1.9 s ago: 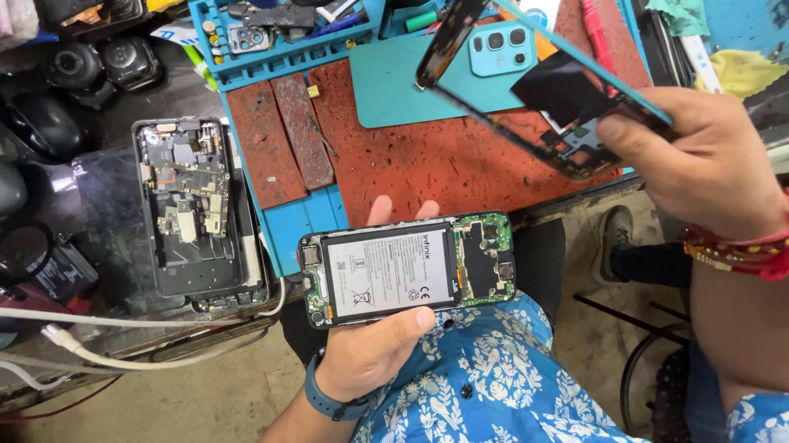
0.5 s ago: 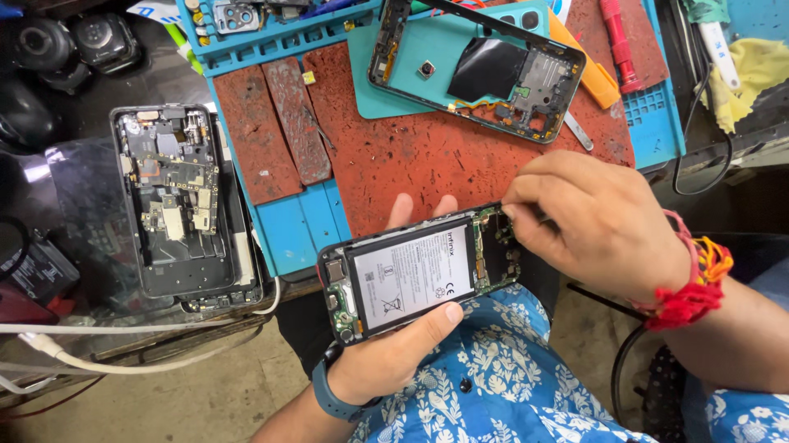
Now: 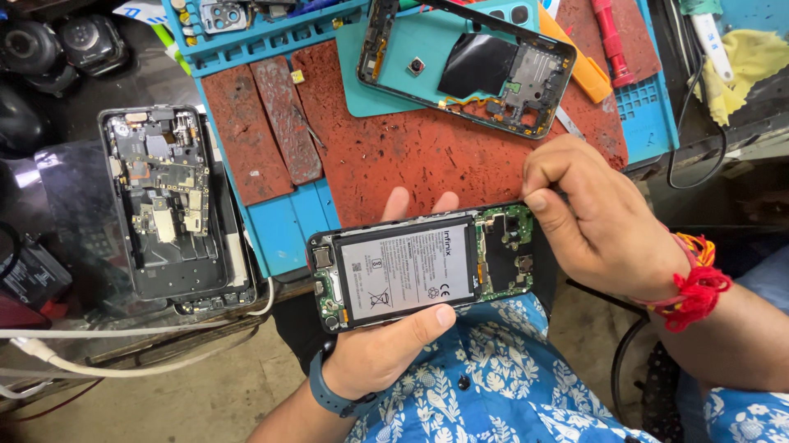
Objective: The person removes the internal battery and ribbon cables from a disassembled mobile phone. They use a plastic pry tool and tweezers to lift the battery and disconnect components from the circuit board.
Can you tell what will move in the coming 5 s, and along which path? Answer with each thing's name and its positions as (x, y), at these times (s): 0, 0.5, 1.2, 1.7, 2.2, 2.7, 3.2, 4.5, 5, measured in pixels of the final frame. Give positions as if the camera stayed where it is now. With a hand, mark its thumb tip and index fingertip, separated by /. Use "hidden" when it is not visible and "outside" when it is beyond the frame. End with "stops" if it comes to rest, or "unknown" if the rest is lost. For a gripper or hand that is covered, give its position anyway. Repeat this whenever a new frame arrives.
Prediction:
opened phone with white-labelled battery: (419, 267) (423, 267) (414, 267) (430, 288) (434, 288) (426, 262) (450, 213) (444, 204) (444, 204)
metal tweezers: hidden hidden hidden hidden hidden hidden hidden (754, 25) (738, 128)
left hand: (448, 310)/(402, 194) (451, 312)/(405, 190) (450, 305)/(393, 196) (466, 312)/(402, 223) (470, 313)/(411, 225) (457, 301)/(397, 193) (453, 243)/(465, 222) (488, 279)/(492, 238) (489, 248)/(483, 197)
right hand: (531, 193)/(536, 188) (532, 192)/(545, 185) (541, 208)/(548, 189) (515, 198)/(520, 188) (512, 200)/(524, 191) (604, 171)/(604, 174) (637, 134)/(653, 127) (711, 47)/(709, 33) (757, 103)/(738, 83)

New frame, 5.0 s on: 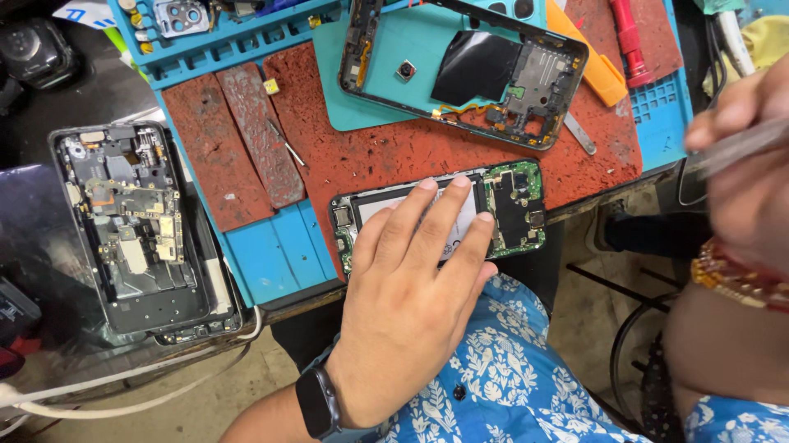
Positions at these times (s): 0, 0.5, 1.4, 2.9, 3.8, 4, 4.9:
metal tweezers: (746, 144) (514, 168) (518, 130) (507, 151) (739, 115) (692, 133) (531, 159)
left hand: (488, 275)/(483, 221) (478, 273)/(479, 218) (470, 275)/(469, 221) (453, 268)/(456, 217) (471, 274)/(466, 222) (475, 279)/(470, 224) (457, 274)/(464, 220)
right hand: (768, 119)/(748, 97) (504, 185)/(496, 159) (521, 164)/(521, 134) (507, 175)/(503, 137) outside/(729, 122) (689, 112)/(648, 151) (522, 173)/(540, 156)

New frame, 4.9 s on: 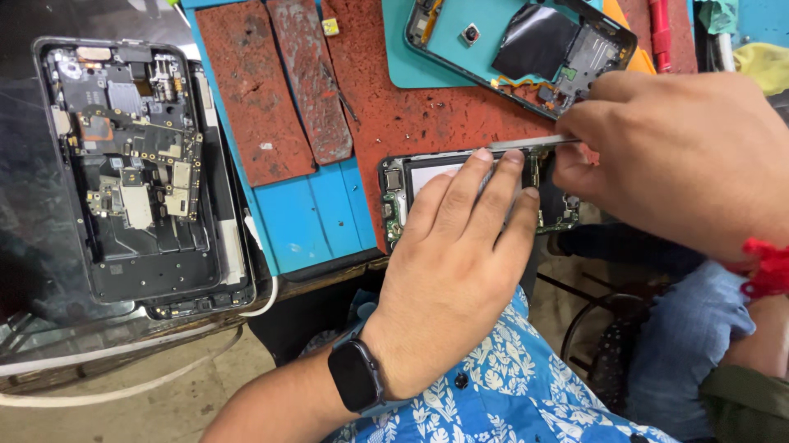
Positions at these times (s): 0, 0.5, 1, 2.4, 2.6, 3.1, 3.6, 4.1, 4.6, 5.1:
metal tweezers: (574, 139) (584, 129) (723, 129) (628, 161) (615, 167) (601, 155) (614, 164) (588, 167) stops
right hand: (565, 151)/(582, 137) (572, 153)/(595, 145) outside/(723, 130) (582, 157)/(591, 143) (577, 158)/(584, 153) (579, 162)/(597, 149) (586, 172)/(587, 146) (580, 187)/(597, 163) (580, 182)/(594, 157) (577, 181)/(598, 148)

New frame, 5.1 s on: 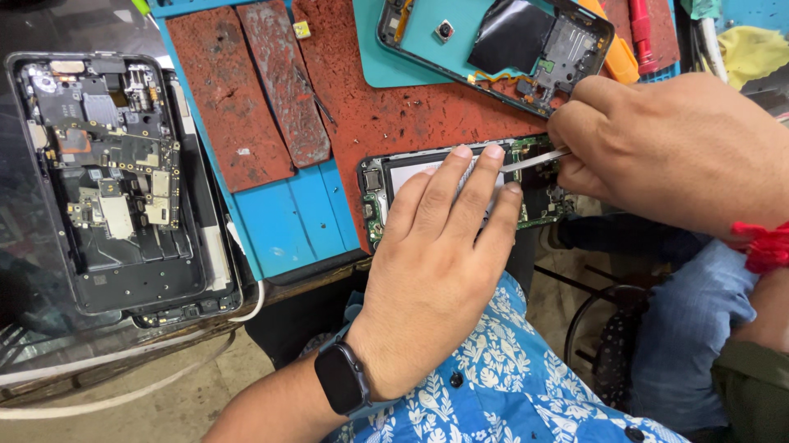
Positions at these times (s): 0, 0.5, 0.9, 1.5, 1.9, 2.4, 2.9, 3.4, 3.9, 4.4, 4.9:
metal tweezers: (574, 150) (579, 149) (668, 132) (592, 153) (568, 158) (566, 160) (566, 157) (577, 150) (722, 121) (737, 130) (670, 185)
left hand: (492, 240)/(505, 186) (494, 239)/(509, 185) (502, 240)/(506, 185) (508, 240)/(509, 185) (496, 236)/(506, 184) (493, 236)/(505, 186) (494, 237)/(507, 185) (493, 237)/(506, 183) (515, 240)/(516, 185) (523, 243)/(528, 191) (525, 245)/(530, 189)
right hand: (566, 168)/(585, 135) (573, 161)/(584, 139) (623, 141)/(635, 121) (573, 167)/(572, 135) (570, 169)/(589, 147) (579, 161)/(591, 144) (570, 170)/(597, 135) (576, 173)/(591, 131) (703, 145)/(693, 164) (770, 122)/(743, 129) (603, 167)/(636, 173)

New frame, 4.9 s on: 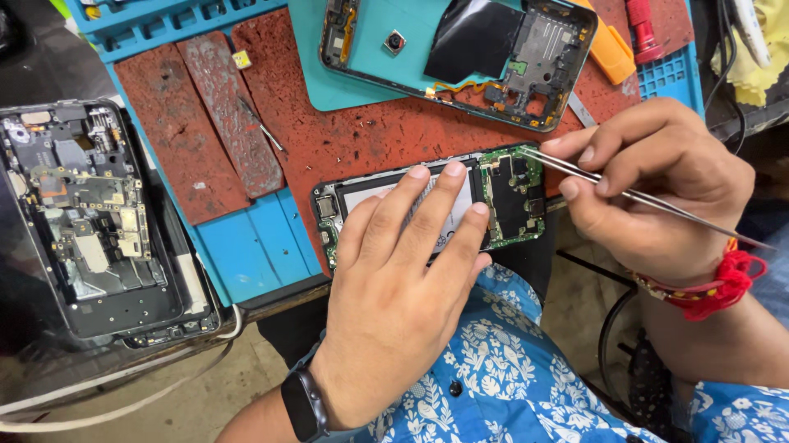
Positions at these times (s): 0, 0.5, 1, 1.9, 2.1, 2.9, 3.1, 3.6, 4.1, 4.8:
metal tweezers: (641, 197) (629, 194) (614, 206) (635, 208) (592, 175) (545, 197) (550, 188) (556, 186) (606, 180) (703, 204)
right hand: (569, 178)/(602, 184) (559, 176)/(592, 185) (544, 177)/(580, 187) (569, 148)/(548, 131) (530, 163)/(516, 129) (530, 171)/(537, 143) (528, 178)/(525, 142) (526, 186)/(530, 145) (576, 165)/(563, 136) (635, 164)/(627, 167)

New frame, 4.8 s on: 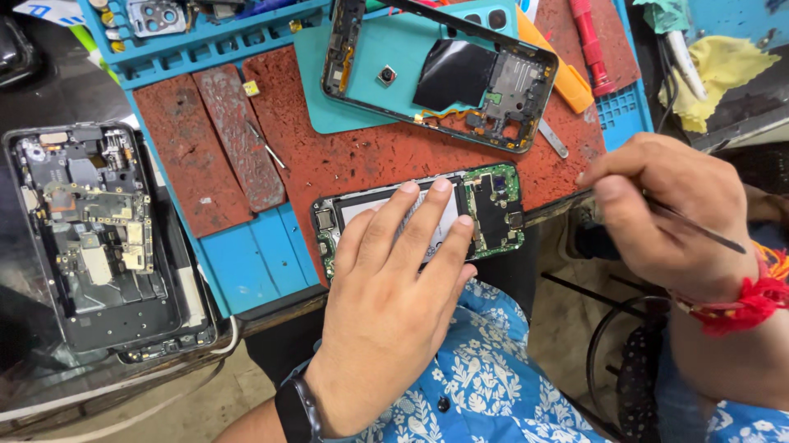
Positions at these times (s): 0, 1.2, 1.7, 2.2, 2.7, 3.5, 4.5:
metal tweezers: (666, 210) (598, 218) (584, 212) (558, 222) (555, 222) (558, 198) (582, 221)
right hand: (606, 177)/(600, 181) (574, 202)/(522, 176) (551, 202)/(522, 172) (560, 196)/(521, 161) (562, 197)/(521, 157) (555, 197)/(532, 166) (580, 196)/(527, 170)

